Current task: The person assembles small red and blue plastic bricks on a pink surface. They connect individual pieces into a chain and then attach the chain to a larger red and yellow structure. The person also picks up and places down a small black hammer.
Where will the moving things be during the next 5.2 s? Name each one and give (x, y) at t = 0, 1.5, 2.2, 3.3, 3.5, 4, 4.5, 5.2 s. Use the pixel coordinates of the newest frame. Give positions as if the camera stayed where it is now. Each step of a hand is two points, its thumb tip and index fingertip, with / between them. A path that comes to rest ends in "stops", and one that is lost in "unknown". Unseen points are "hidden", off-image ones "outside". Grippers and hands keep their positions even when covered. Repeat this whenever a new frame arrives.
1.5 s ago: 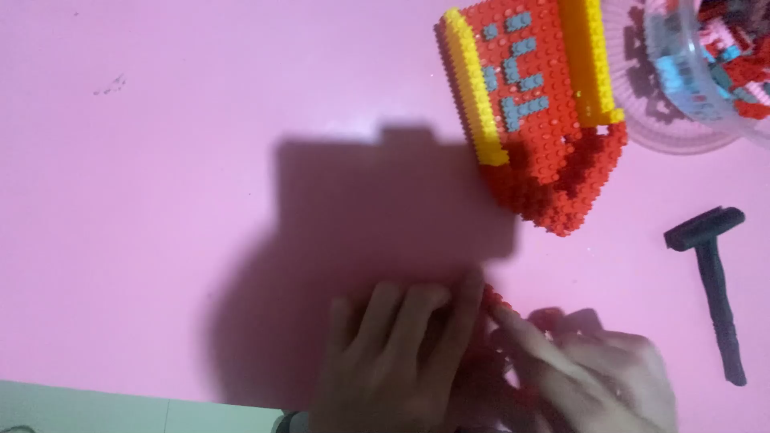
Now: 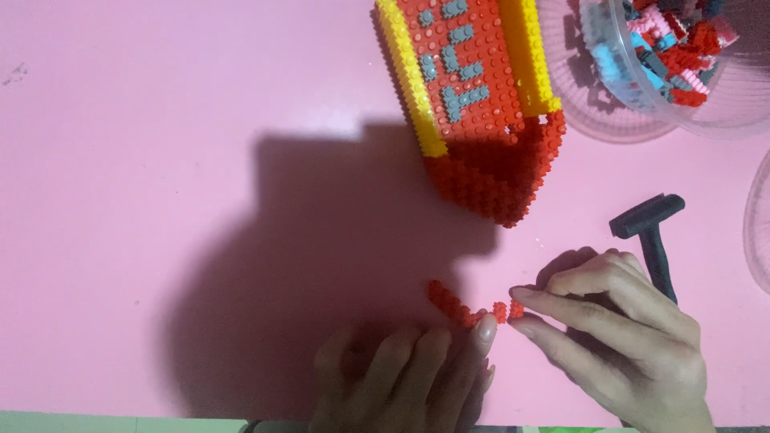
V-shaped red brick chain: (470, 316) (467, 317) (471, 334) (458, 304) (458, 307) (475, 324) stops
small red brick: hidden hidden hidden outside outside (577, 301) (546, 305) (528, 312)
left hand: (475, 353)/(486, 314) (461, 335)/(484, 319) (477, 354)/(495, 329) (464, 341)/(477, 305) (461, 343)/(482, 308) (472, 340)/(500, 323) (462, 348)/(488, 330) (449, 338)/(489, 325)
right hand: (513, 327)/(520, 293) (506, 319)/(509, 303) (607, 279)/(606, 281) (613, 1)/outside outside (580, 315)/(579, 307) (536, 362)/(565, 317) (527, 325)/(528, 293)

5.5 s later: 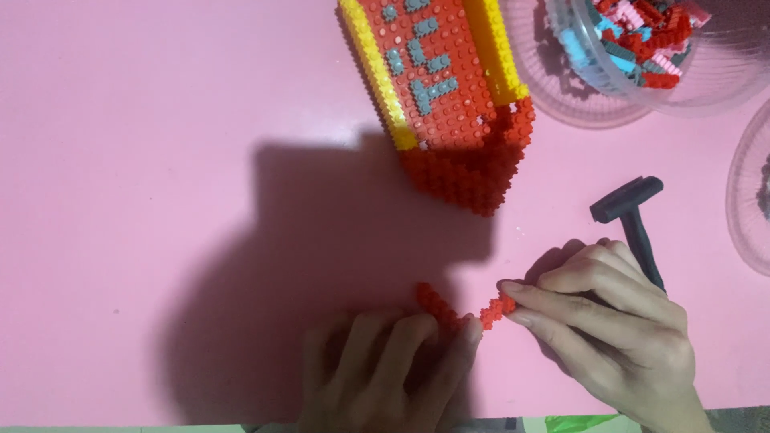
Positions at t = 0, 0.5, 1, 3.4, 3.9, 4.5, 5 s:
V-shaped red brick chain: (461, 322) (460, 323) (459, 320) hidden hidden (455, 308) (465, 314)
small red brick: hidden hidden hidden hidden outside (542, 151) (518, 286)
left hand: (427, 332)/(470, 319) (435, 335)/(468, 323) (445, 357)/(469, 328) unknown
right hand: (513, 315)/(509, 285) (511, 325)/(501, 293) (498, 326)/(505, 307) outside outside (567, 316)/(537, 306) (535, 314)/(524, 260)

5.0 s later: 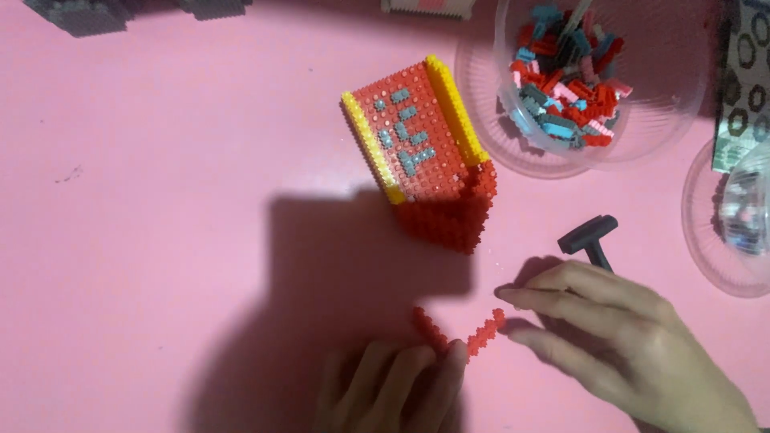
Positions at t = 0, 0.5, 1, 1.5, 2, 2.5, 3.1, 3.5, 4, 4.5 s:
red and yellow brick boat structure: (423, 154) (423, 154) (423, 154) (423, 154) (423, 154) (423, 154) (423, 154) (423, 154) (400, 194) (383, 232)
V-shaped red brick chain: (457, 345) (455, 346) (458, 345) (457, 347) (454, 347) (456, 344) (452, 338) (448, 347) (476, 352) (494, 354)
small red brick: (499, 318) (498, 319) (499, 320) (497, 322) (494, 321) (495, 315) (492, 305) (484, 309) hidden hidden
left hand: (417, 368)/(458, 344) (410, 355)/(458, 338) (410, 349)/(453, 341) (410, 342)/(449, 343) (431, 365)/(456, 346) (435, 357)/(453, 345) (466, 377)/(460, 350) (361, 187)/(412, 150) (397, 277)/(426, 101) (405, 325)/(411, 156)
right hand: (515, 341)/(501, 294) (502, 329)/(496, 301) (501, 332)/(499, 306) (500, 338)/(497, 305) (492, 335)/(489, 310) (490, 326)/(507, 318) (480, 322)/(514, 304) (404, 381)/(504, 279) (463, 373)/(498, 294) (447, 391)/(496, 318)

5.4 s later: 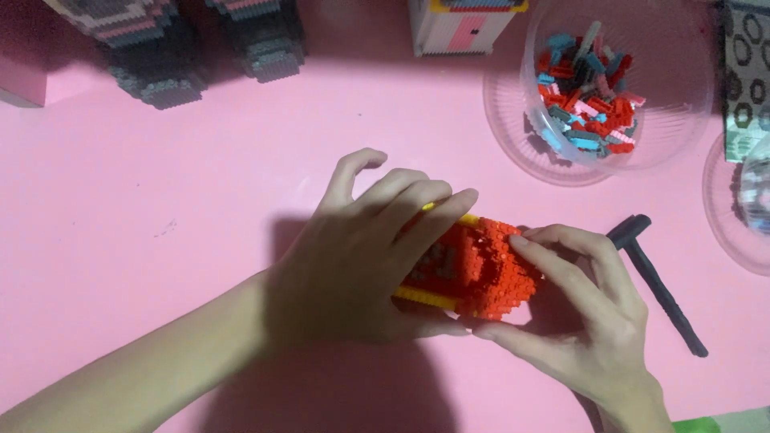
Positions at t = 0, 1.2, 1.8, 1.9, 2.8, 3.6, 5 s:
V-shaped red brick chain: (513, 274) (518, 276) (515, 268) (516, 270) (530, 275) (516, 276) (516, 279)
left hand: (477, 326)/(472, 202) (493, 315)/(501, 231) (486, 308)/(489, 218) (486, 311)/(486, 221) (477, 305)/(489, 209) (484, 317)/(488, 216) (486, 318)/(498, 209)
right hand: (473, 325)/(520, 239) (478, 302)/(514, 246) (482, 287)/(505, 228) (480, 292)/(507, 229) (544, 276)/(539, 288) (511, 295)/(525, 268) (517, 312)/(538, 273)

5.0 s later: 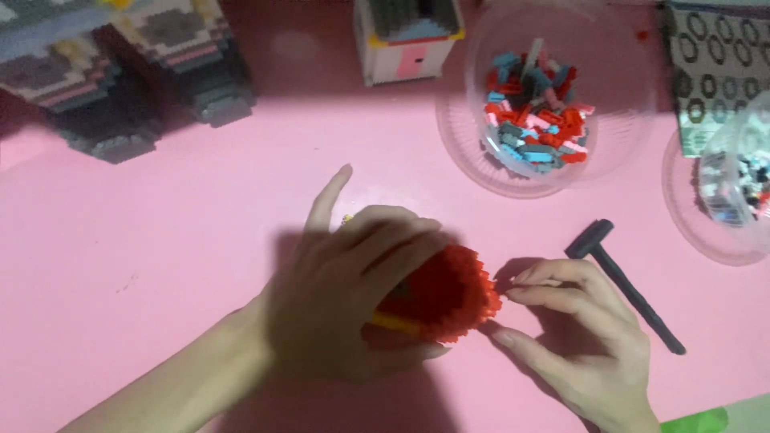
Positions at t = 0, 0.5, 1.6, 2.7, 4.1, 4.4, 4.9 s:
left hand: (453, 347)/(455, 238) (457, 348)/(460, 248) (450, 364)/(448, 252) (448, 351)/(458, 259) (436, 359)/(455, 272) (447, 354)/(464, 262) (449, 362)/(469, 253)
right hand: (491, 333)/(508, 292) (488, 329)/(501, 289) (512, 306)/(505, 290) (495, 302)/(496, 302) (486, 308)/(500, 313) (489, 311)/(499, 315) (482, 317)/(510, 315)

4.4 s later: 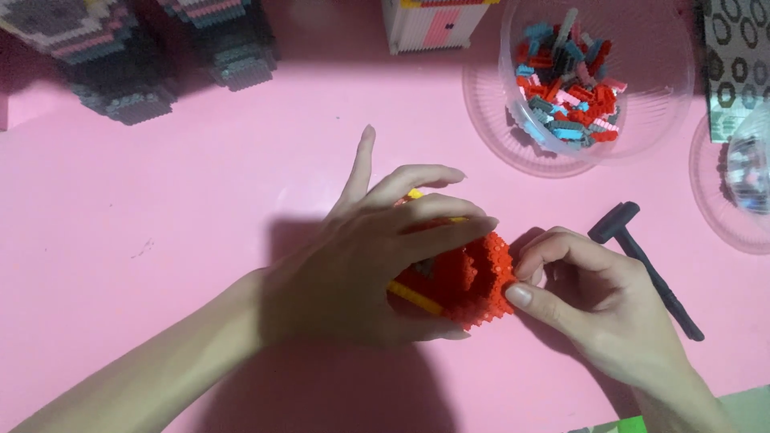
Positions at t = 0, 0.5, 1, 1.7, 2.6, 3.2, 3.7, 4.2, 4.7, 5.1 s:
red and yellow brick boat structure: (436, 262) (436, 261) (454, 256) (439, 263) (434, 257) (439, 256) (439, 256) (442, 259) (444, 261) (454, 259)
V-shaped red brick chain: (500, 281) (501, 285) (516, 278) (501, 279) (498, 276) (498, 274) (502, 278) (500, 280) (501, 285) (506, 289)
left hand: (469, 327)/(492, 233) (472, 336)/(498, 224) (465, 320)/(501, 234) (473, 330)/(497, 228) (472, 314)/(480, 215) (468, 310)/(476, 221) (457, 304)/(473, 221) (455, 301)/(471, 218) (468, 306)/(476, 224) (468, 311)/(461, 250)
right hand: (510, 287)/(521, 292) (502, 294)/(533, 290) (502, 298)/(517, 280) (495, 293)/(546, 294) (495, 281)/(533, 301) (489, 293)/(535, 287) (493, 215)/(522, 265) (500, 216)/(504, 263) (497, 228)/(539, 266) (507, 231)/(538, 271)

